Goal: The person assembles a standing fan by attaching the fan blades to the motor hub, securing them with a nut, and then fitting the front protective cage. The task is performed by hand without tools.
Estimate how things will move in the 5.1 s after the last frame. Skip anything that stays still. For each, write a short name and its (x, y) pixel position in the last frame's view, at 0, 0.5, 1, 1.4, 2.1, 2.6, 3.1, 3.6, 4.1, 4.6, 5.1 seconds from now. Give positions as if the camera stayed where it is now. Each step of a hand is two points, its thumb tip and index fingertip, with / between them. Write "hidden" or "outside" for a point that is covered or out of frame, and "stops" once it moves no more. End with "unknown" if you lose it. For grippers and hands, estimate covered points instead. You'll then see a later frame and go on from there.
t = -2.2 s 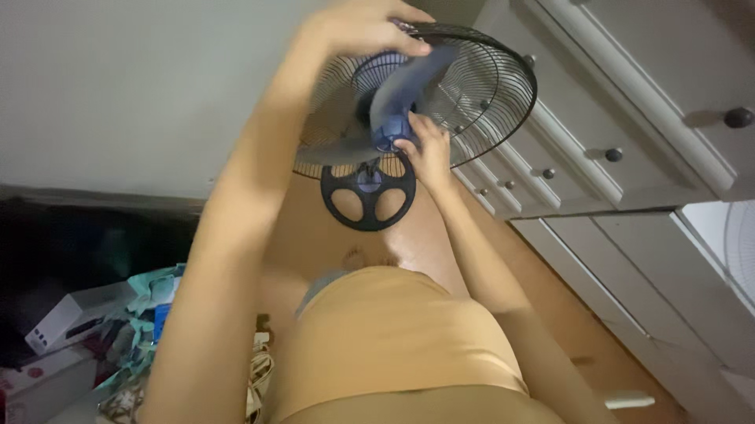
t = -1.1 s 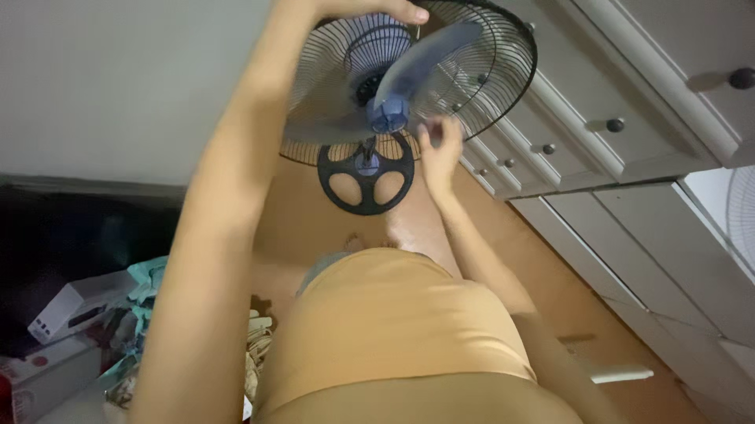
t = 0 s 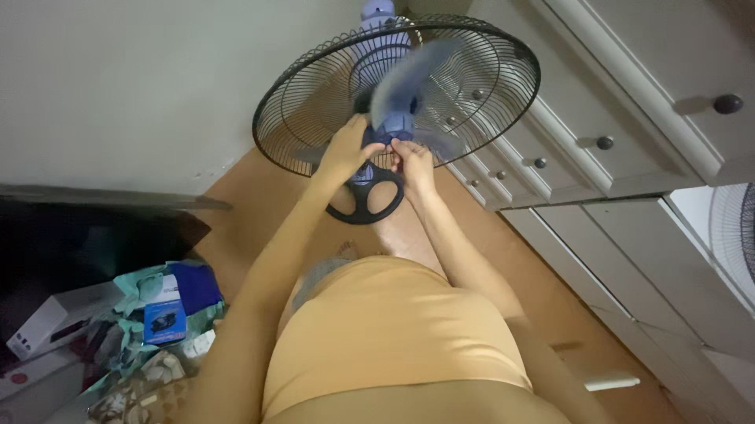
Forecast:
left hand: (382, 147)/(372, 119) (384, 140)/(382, 107) (382, 144)/(371, 115) (325, 147)/(322, 134) (329, 146)/(329, 134) (363, 98)/(354, 85) (338, 167)/(350, 157) (441, 159)/(457, 158) (598, 211)/(611, 218) outside outside
right hand: (395, 140)/(391, 149) (397, 138)/(392, 146) (419, 139)/(418, 149) (440, 142)/(445, 125) (439, 134)/(444, 116) (401, 126)/(405, 97) (464, 156)/(447, 141) (560, 204)/(547, 187) (726, 330)/(716, 308) outside outside

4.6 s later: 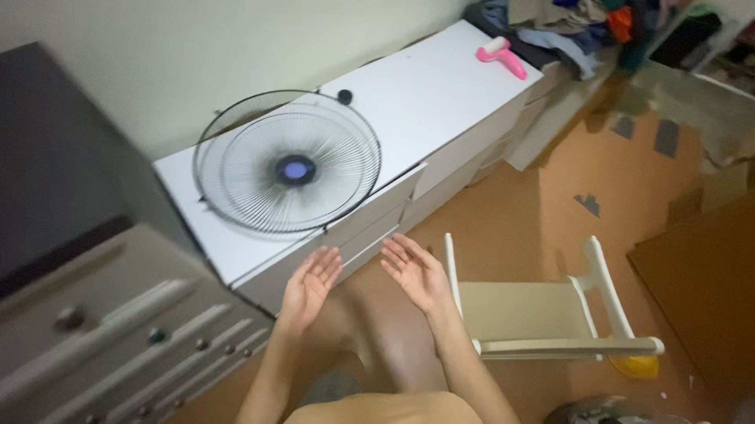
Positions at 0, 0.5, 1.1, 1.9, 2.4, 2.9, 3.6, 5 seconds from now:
round black blade nut: (344, 97) (344, 97) (344, 97) (344, 97) (356, 100) (356, 76) (336, 75) outside
left hand: (310, 258)/(325, 249) (345, 156)/(359, 153) (347, 111)/(357, 111) (373, 126)/(362, 128) (370, 136)/(359, 136) (339, 116)/(342, 123) (317, 132)/(317, 123) outside
right hand: (414, 245)/(397, 236) (424, 152)/(409, 147) (412, 97)/(397, 102) (360, 110)/(362, 84) (357, 116)/(355, 95) (355, 93)/(355, 69) (339, 98)/(325, 63) outside

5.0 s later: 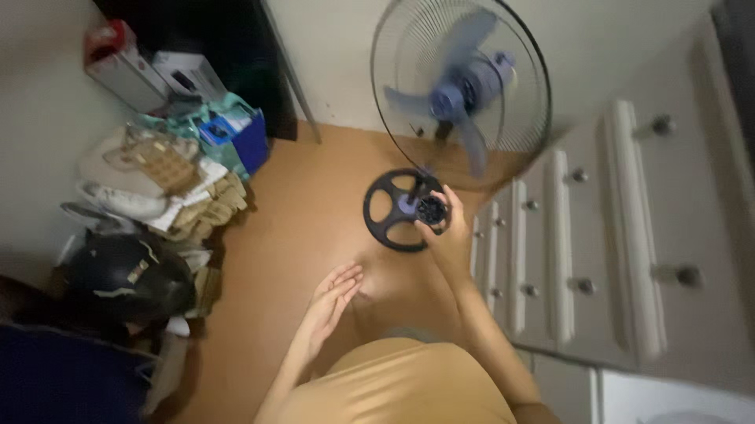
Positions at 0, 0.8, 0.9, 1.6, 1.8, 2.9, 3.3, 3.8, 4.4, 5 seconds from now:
blue three-blade fan propeller: (447, 101) (447, 101) (447, 101) (447, 101) (447, 101) (456, 75) (454, 68) (448, 46) (443, 20) outside
round black blade nut: (431, 210) (420, 121) (428, 132) (442, 143) (440, 142) (452, 122) stops
left hand: (349, 282)/(352, 266) (360, 78)/(372, 81) (369, 69)/(379, 73) (416, 87)/(427, 84) (423, 107)/(434, 105) (436, 90)/(445, 73) (430, 100)/(445, 77) (430, 103)/(446, 72) (433, 101)/(445, 74) (433, 103)/(442, 79)
right hand: (416, 223)/(444, 187) (398, 96)/(437, 86) (408, 102)/(442, 104) (428, 112)/(452, 123) (427, 108)/(446, 120) (433, 95)/(451, 104) (446, 97)/(445, 117) (461, 114)/(432, 115) (454, 109)/(441, 116) (442, 95)/(452, 116)

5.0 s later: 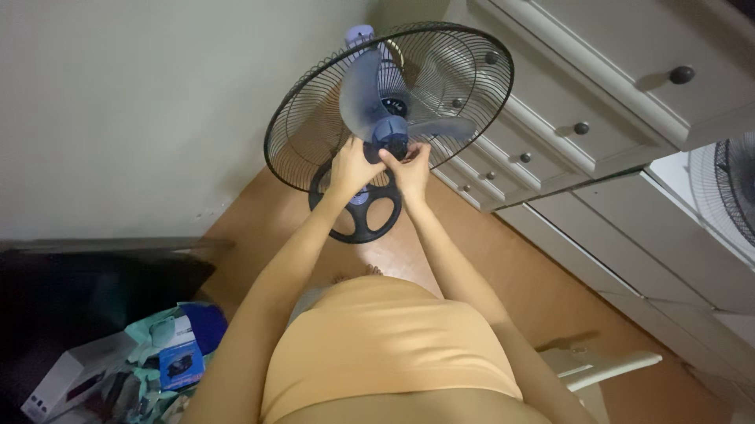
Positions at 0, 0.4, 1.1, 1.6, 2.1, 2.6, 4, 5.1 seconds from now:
round black blade nut: (395, 146) (393, 145) (394, 148) (381, 151) (369, 157) stops
left hand: (388, 162)/(364, 134) (390, 162)/(359, 125) (392, 153)/(383, 162) (368, 158)/(374, 162) (359, 176)/(353, 175) (372, 172)/(375, 157) (357, 161)/(354, 170) (366, 178)/(364, 171)
right hand: (386, 148)/(410, 150) (391, 143)/(402, 152) (394, 160)/(402, 140) (399, 163)/(390, 168) (372, 158)/(365, 166) (369, 168)/(377, 166) (388, 157)/(368, 170) (388, 154)/(378, 165)

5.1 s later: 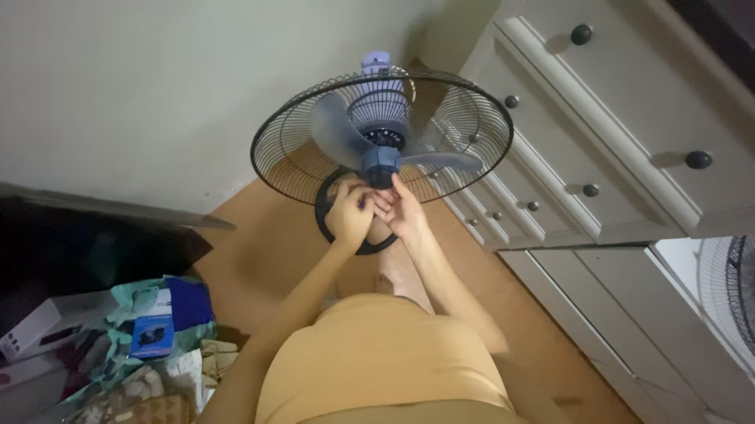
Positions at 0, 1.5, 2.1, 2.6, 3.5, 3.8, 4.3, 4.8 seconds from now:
left hand: (370, 195)/(369, 188) (378, 187)/(370, 180) (377, 188)/(374, 175) (377, 197)/(372, 185) (378, 200)/(380, 182) (386, 196)/(388, 174) (375, 205)/(374, 178) (397, 202)/(406, 177)
right hand: (395, 176)/(384, 184) (401, 182)/(388, 189) (417, 181)/(406, 180) (408, 183)/(394, 186) (425, 190)/(398, 181) (427, 190)/(407, 182) (402, 180)/(375, 185) (404, 181)/(391, 178)

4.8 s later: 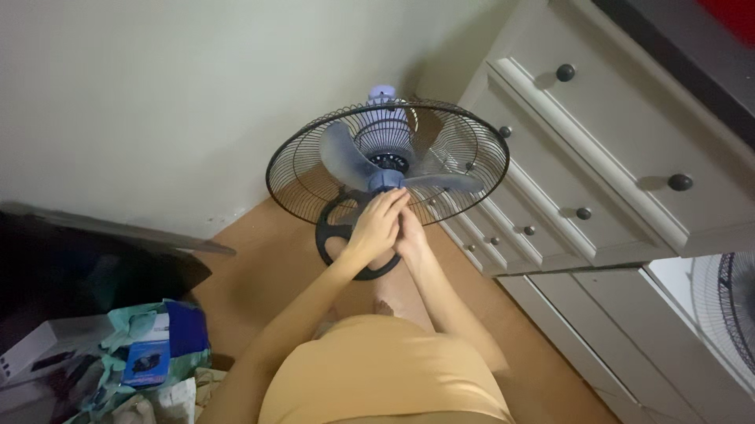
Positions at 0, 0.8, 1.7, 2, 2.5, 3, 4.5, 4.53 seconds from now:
left hand: (394, 220)/(404, 195) (377, 225)/(379, 205) (368, 203)/(385, 202) (375, 198)/(394, 209) (380, 196)/(404, 206) (381, 209)/(380, 206) (375, 205)/(382, 212) (375, 205)/(381, 212)
right hand: (401, 201)/(388, 197) (401, 200)/(386, 206) (374, 222)/(371, 209) (413, 222)/(412, 214) (423, 213)/(411, 215) (410, 199)/(399, 205) (406, 208)/(389, 218) (405, 208)/(388, 218)

